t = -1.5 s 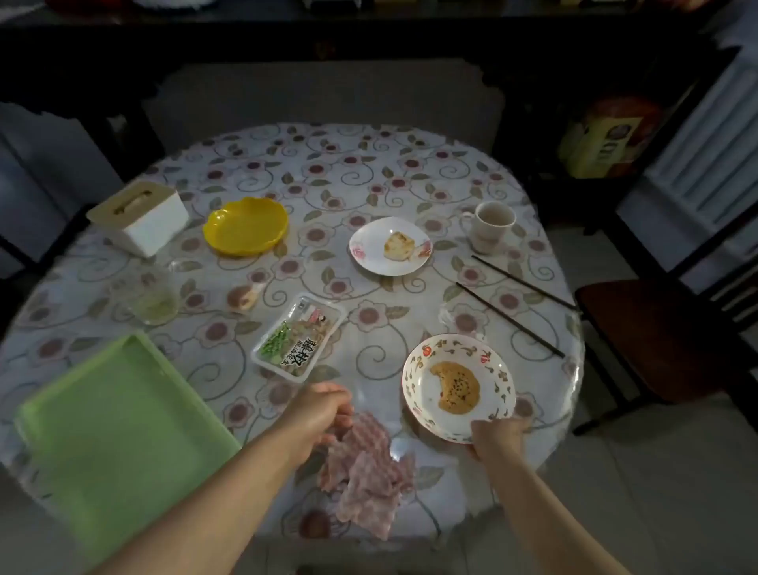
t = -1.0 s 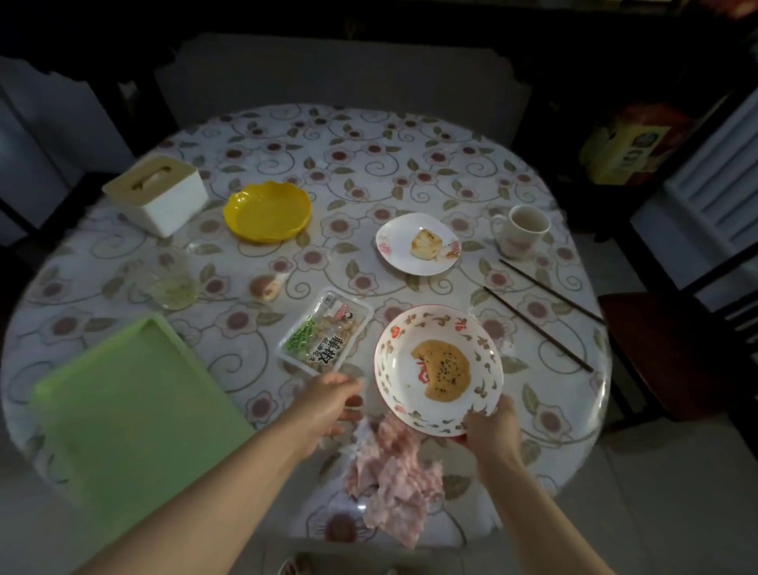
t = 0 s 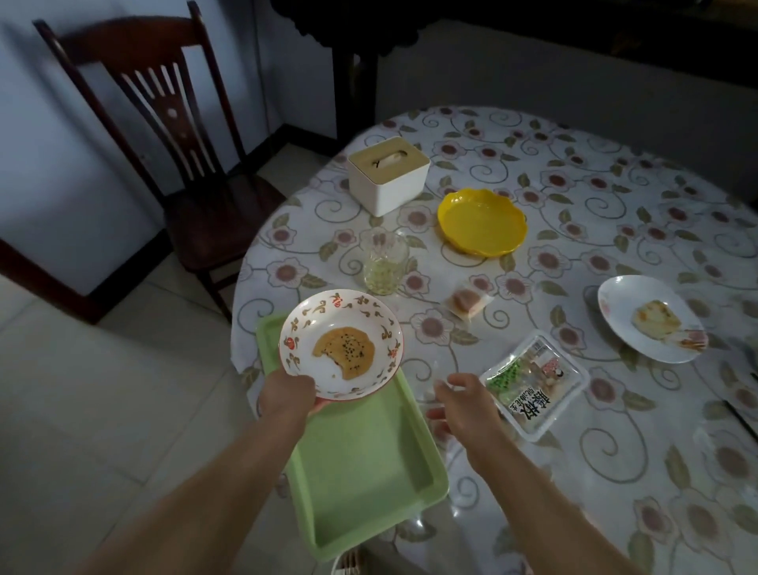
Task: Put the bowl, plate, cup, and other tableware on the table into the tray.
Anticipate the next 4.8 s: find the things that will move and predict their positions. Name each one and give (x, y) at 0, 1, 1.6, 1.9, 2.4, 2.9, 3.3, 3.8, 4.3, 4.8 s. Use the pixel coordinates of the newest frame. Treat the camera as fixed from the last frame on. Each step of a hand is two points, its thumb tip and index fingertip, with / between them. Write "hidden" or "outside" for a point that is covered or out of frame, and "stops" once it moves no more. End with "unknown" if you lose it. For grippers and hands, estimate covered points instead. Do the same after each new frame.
floral-rimmed bowl: (341, 344) (315, 333) stops
pair of dark chopsticks: (744, 420) (744, 420) (744, 420) outside outside (733, 399) (644, 393) (612, 392) (650, 398) (635, 393)
small wrapped pastry: (469, 301) (469, 301) (469, 301) (469, 301) (469, 301) (469, 301) (469, 301) (472, 293) (599, 298) (625, 320)
left hand: (312, 383)/(316, 375) (478, 392)/(479, 397) (671, 427)/(687, 432) (683, 432)/(690, 433) (672, 407)/(677, 406) (645, 381)/(646, 382) (559, 339)/(563, 335) (483, 296)/(461, 278) (611, 308)/(592, 275) (648, 321)/(618, 288)
right hand: (436, 383)/(445, 376) (547, 410)/(562, 406) outside outside outside outside (658, 364)/(644, 368) (622, 355)/(615, 352) (672, 365)/(660, 367) (654, 352)/(640, 364)

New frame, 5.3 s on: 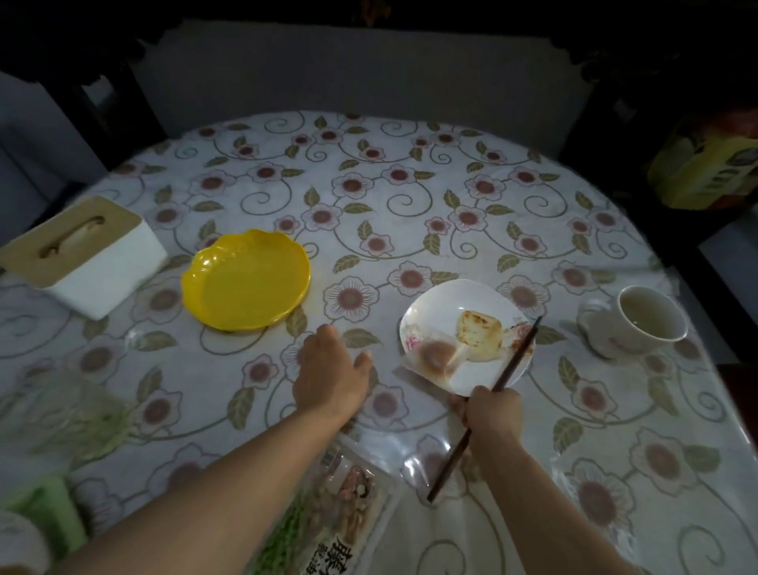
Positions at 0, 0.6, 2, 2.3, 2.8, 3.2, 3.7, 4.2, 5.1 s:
pair of dark chopsticks: (486, 405) (380, 334) (289, 318) (258, 360) outside outside outside outside outside
small wrapped pastry: (436, 357) (329, 314) (223, 277) (167, 312) outside outside outside outside outside
white plate with pink flowers: (467, 337) (333, 283) (226, 266) (168, 299) outside outside outside outside outside
yellow scalloped plate: (246, 280) (246, 280) (221, 323) (163, 375) outside outside outside outside outside
left hand: (364, 344)/(335, 327) (208, 319)/(173, 327) (171, 308)/(169, 296) (109, 362)/(103, 353) outside outside outside outside outside
right hand: (473, 398)/(469, 399) (377, 324)/(366, 327) (282, 292)/(285, 297) (248, 320)/(250, 327) (105, 507)/(106, 514) outside outside outside outside/(42, 468)

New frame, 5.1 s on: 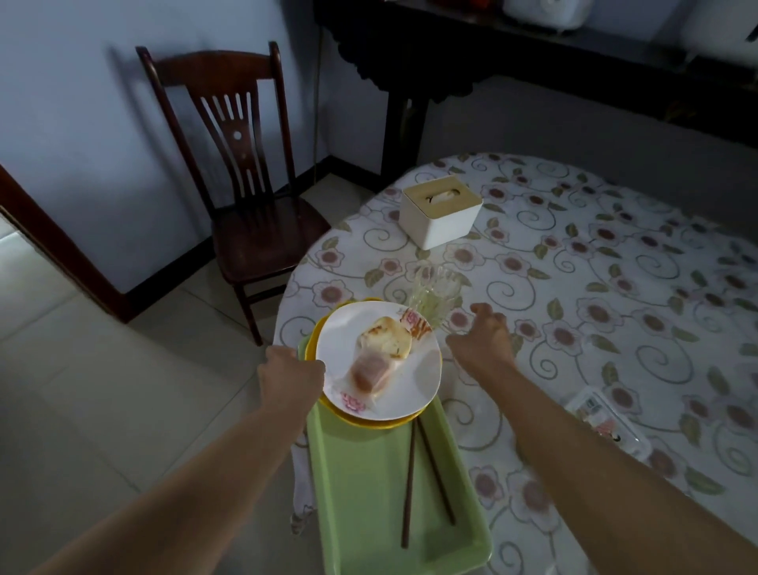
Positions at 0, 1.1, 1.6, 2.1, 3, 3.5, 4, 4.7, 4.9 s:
clear drinking glass: (432, 294) (457, 295) (416, 414) (355, 469) (363, 478) stops
left hand: (310, 369)/(292, 355) (312, 360)/(310, 372) (297, 417)/(289, 425) (299, 464)/(305, 475) (377, 444)/(355, 420) (576, 476)/(542, 444) outside/(746, 447) outside outside
right hand: (454, 339)/(470, 309) (441, 301)/(470, 255) (393, 421)/(434, 348) (332, 500)/(368, 418) (436, 470)/(483, 405) (636, 524)/(688, 468) outside outside outside

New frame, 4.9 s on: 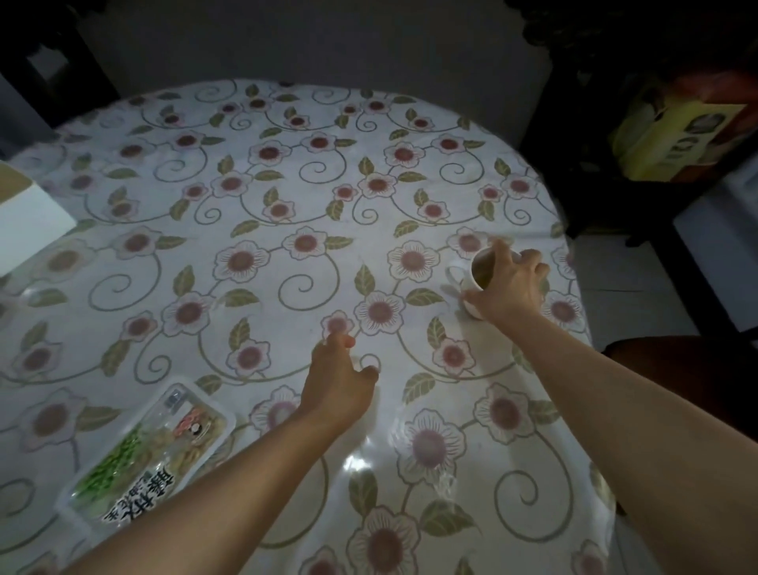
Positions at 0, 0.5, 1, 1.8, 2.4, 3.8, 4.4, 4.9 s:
white mug: (486, 277) (409, 298) (76, 487) outside outside outside stops
left hand: (372, 359)/(351, 330) (273, 409)/(250, 371) outside outside outside outside outside outside
right hand: (461, 286)/(498, 242) (369, 323)/(408, 261) (7, 565)/(56, 430) outside outside outside outside outside

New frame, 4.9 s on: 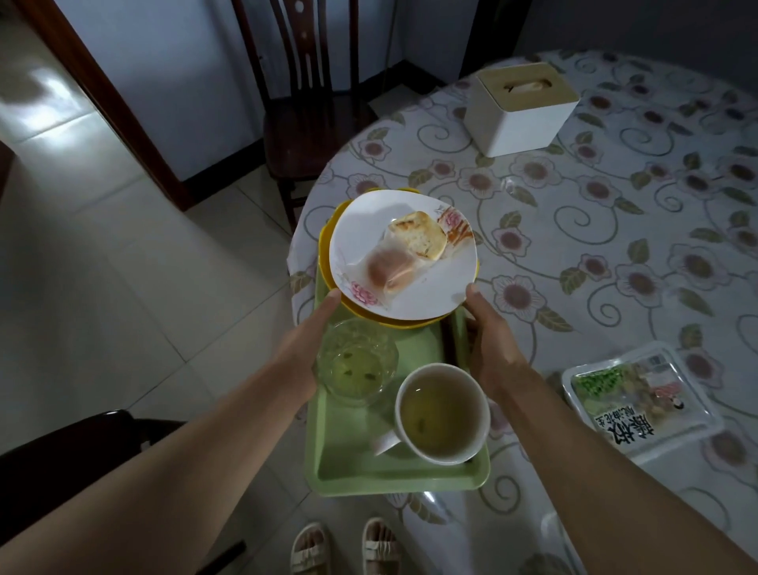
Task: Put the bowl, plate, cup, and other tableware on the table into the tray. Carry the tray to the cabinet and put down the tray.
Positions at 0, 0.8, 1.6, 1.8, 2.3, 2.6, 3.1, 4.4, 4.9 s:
pair of dark chopsticks: (449, 346) (449, 346) (449, 346) (450, 351) (452, 354) (457, 336) (429, 286) hidden hidden
small wrapped pastry: (390, 268) (390, 268) (390, 268) (387, 265) (384, 269) (380, 242) (289, 174) hidden hidden
white plate with pink flowers: (403, 255) (400, 252) (402, 253) (402, 253) (399, 255) (398, 226) (316, 146) hidden hidden
yellow scalloped plate: (379, 319) (378, 322) (378, 320) (381, 320) (379, 325) (377, 308) (301, 271) hidden hidden
clear drinking glass: (358, 360) (358, 360) (358, 360) (360, 363) (361, 368) (355, 357) (271, 358) hidden hidden
green plastic tray: (397, 379) (397, 379) (397, 376) (397, 375) (398, 381) (397, 375) (352, 381) hidden hidden
left hand: (352, 286)/(351, 306) (356, 278)/(329, 283) (328, 313)/(344, 327) (341, 304)/(347, 318) (342, 312)/(350, 323) (334, 288)/(344, 299) (197, 262)/(249, 285) unknown
right hand: (455, 281)/(436, 297) (460, 283)/(457, 270) (456, 321)/(461, 300) (454, 321)/(445, 311) (465, 337)/(454, 305) (474, 320)/(463, 286) (453, 271)/(432, 226) unknown

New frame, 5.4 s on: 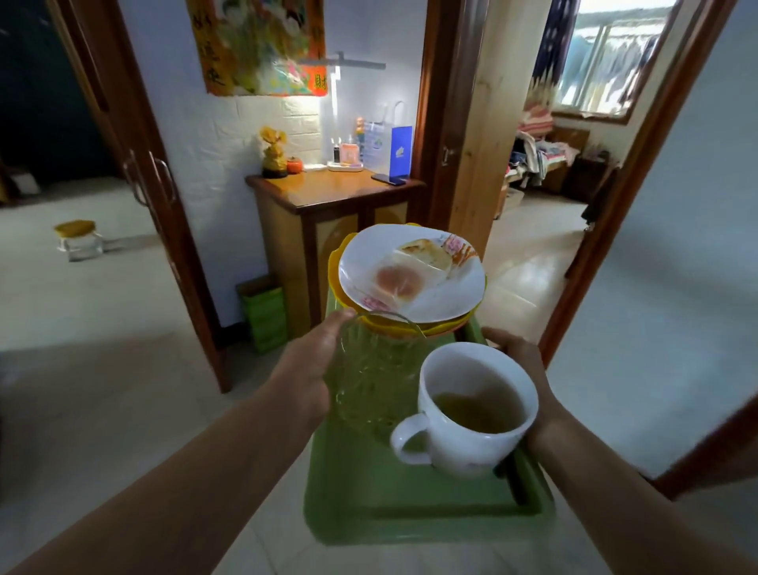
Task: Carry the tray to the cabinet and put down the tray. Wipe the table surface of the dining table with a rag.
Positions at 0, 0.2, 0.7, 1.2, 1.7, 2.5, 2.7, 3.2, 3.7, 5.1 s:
pair of dark chopsticks: (513, 477) (441, 375) (399, 239) (381, 200) (375, 184) (373, 184) (373, 184) (372, 183) hidden hidden
small wrapped pastry: (399, 281) (362, 233) (347, 172) (340, 155) (338, 152) (333, 161) (334, 160) (332, 161) (332, 161) hidden
white plate with pink flowers: (411, 273) (373, 227) (353, 168) (344, 151) (338, 151) (334, 159) (335, 159) (333, 160) (333, 160) hidden
yellow scalloped plate: (397, 327) (363, 271) (349, 196) (342, 174) (338, 169) (336, 177) (336, 176) (330, 174) (330, 174) hidden
clear drinking glass: (379, 375) (345, 305) (341, 214) (338, 185) (338, 177) (339, 181) (339, 180) (339, 176) (339, 176) hidden
white mug: (474, 408) (415, 325) (384, 218) (369, 186) (364, 175) (362, 178) (362, 177) (362, 174) (362, 174) hidden
green plastic tray: (423, 411) (376, 329) (361, 222) (353, 189) (352, 178) stops
left hand: (366, 302)/(367, 324) (332, 243)/(335, 266) (330, 176)/(333, 191) (327, 157)/(330, 166) (331, 157)/(334, 158) (333, 163)/(335, 163) (332, 164)/(334, 165) (331, 153)/(328, 163) (329, 151)/(329, 157) (388, 194)/(398, 198)
right hand: (468, 349)/(459, 330) (418, 292)/(409, 278) (394, 206)/(384, 198) (369, 179)/(368, 174) (359, 170)/(361, 168) (358, 177)/(355, 175) (358, 175)/(354, 177) (358, 155)/(359, 161) (347, 154)/(357, 152) (389, 203)/(422, 199)

